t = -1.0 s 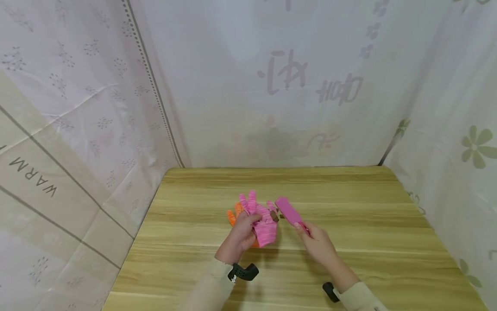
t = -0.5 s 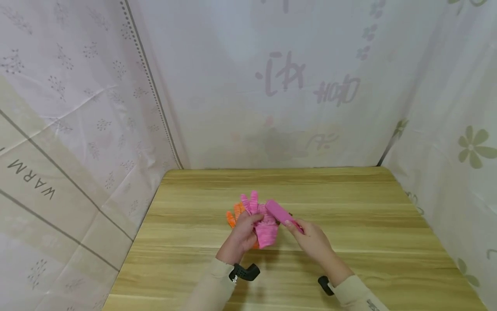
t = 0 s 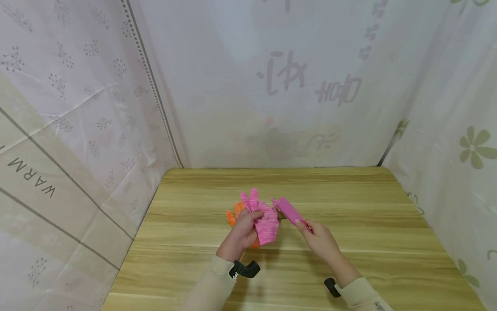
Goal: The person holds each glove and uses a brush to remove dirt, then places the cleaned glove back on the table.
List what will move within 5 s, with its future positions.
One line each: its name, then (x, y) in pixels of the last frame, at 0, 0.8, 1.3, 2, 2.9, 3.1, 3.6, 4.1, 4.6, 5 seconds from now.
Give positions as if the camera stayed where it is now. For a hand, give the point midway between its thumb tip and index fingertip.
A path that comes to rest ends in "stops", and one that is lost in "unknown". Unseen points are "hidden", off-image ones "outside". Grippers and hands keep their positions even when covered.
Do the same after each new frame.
pink knit glove: (263, 219) (270, 218) (270, 218) (269, 217) (273, 217) (272, 216) (277, 218) (284, 216) (282, 217) (280, 240)
pink brush: (291, 213) (289, 213) (297, 212) (300, 210) (284, 209) (284, 209) (277, 211) (275, 211) (273, 211) (268, 212)
left hand: (272, 208) (278, 205) (276, 204) (273, 204) (279, 208) (278, 210) (280, 212) (281, 218) (282, 223) (290, 218)
right hand: (305, 225) (304, 227) (311, 226) (312, 223) (292, 225) (293, 224) (287, 226) (289, 229) (287, 230) (281, 229)

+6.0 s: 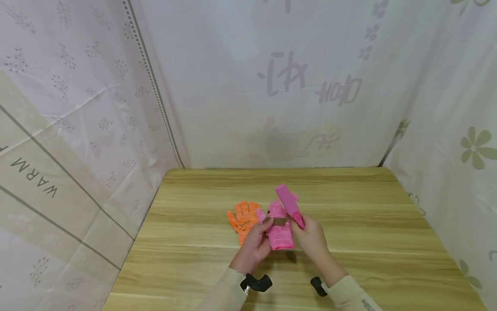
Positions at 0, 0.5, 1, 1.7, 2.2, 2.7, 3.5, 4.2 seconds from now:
pink knit glove: (279, 228) (272, 222) (273, 222) (276, 223) (274, 223) (274, 222) (273, 226) (267, 225)
pink brush: (290, 206) (292, 207) (273, 210) (271, 212) (277, 212) (267, 208) (276, 206) (276, 213)
brown dirt chunk, oblong: (280, 222) (271, 215) hidden hidden (267, 214) stops
left hand: (283, 216) (273, 209) (274, 211) (276, 211) (271, 209) (274, 210) (273, 212) (268, 209)
right hand: (301, 224) (304, 226) (285, 223) (286, 225) (290, 224) (281, 221) (286, 218) (290, 226)

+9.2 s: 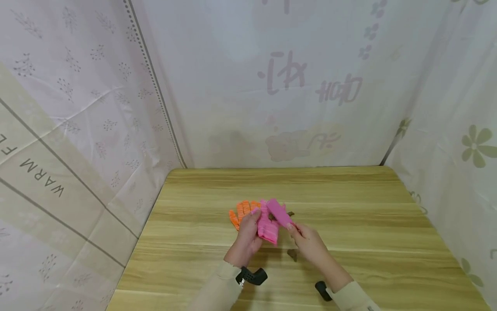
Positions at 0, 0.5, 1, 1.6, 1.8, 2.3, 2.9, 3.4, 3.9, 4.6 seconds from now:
pink brush: (281, 215) (275, 205) (274, 209) (277, 212) (277, 213) (281, 217) (283, 218) (283, 207) (277, 207) (281, 210)
right hand: (296, 230) (289, 218) (287, 219) (291, 225) (292, 225) (295, 230) (299, 234) (297, 222) (291, 220) (295, 221)

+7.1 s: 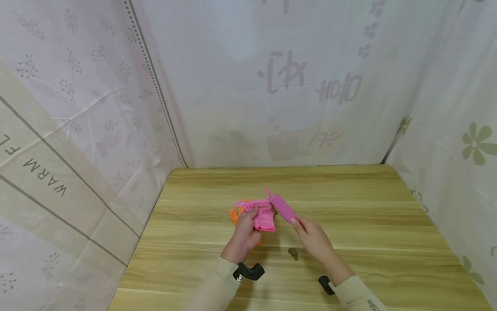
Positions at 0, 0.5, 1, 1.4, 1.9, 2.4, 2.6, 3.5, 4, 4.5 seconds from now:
pink knit glove: (262, 213) (263, 214) (266, 218) (265, 221) (266, 219) (264, 216) (265, 217) (253, 213) (239, 215) hidden
pink brush: (285, 210) (290, 209) (281, 204) (277, 207) (282, 208) (286, 210) (287, 210) (300, 211) (314, 215) hidden
brown dirt chunk, oblong: hidden (276, 207) (277, 212) hidden hidden hidden (289, 229) (307, 237) (317, 241) (317, 241)
left hand: (267, 204) (268, 204) (279, 207) (279, 208) (276, 205) (272, 204) (272, 203) (263, 207) (248, 210) unknown
right hand: (300, 224) (304, 221) (297, 219) (292, 222) (295, 221) (301, 225) (303, 226) (314, 223) (331, 225) unknown

